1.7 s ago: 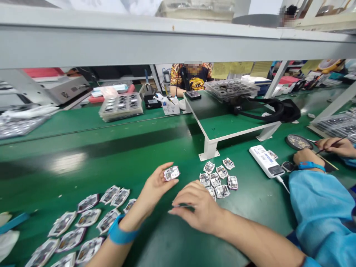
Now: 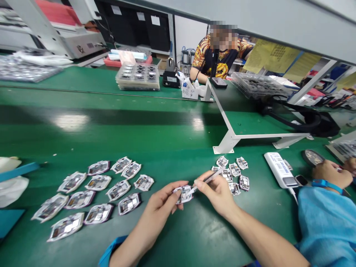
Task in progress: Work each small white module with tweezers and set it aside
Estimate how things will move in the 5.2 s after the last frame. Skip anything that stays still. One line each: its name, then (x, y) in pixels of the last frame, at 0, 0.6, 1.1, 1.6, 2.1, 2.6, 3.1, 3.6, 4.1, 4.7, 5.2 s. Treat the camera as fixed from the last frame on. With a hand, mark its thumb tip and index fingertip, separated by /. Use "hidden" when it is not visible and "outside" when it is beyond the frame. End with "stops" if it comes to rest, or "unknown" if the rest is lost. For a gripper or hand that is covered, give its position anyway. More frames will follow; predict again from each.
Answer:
left hand: (184, 189)/(188, 184) (190, 194)/(190, 184) (189, 192)/(189, 184) (189, 197)/(190, 187) (189, 198)/(188, 186) (188, 188)/(188, 185) (184, 188)/(189, 187) (186, 191)/(190, 186) (187, 196)/(191, 187) (189, 196)/(193, 190) (184, 186)/(188, 188)

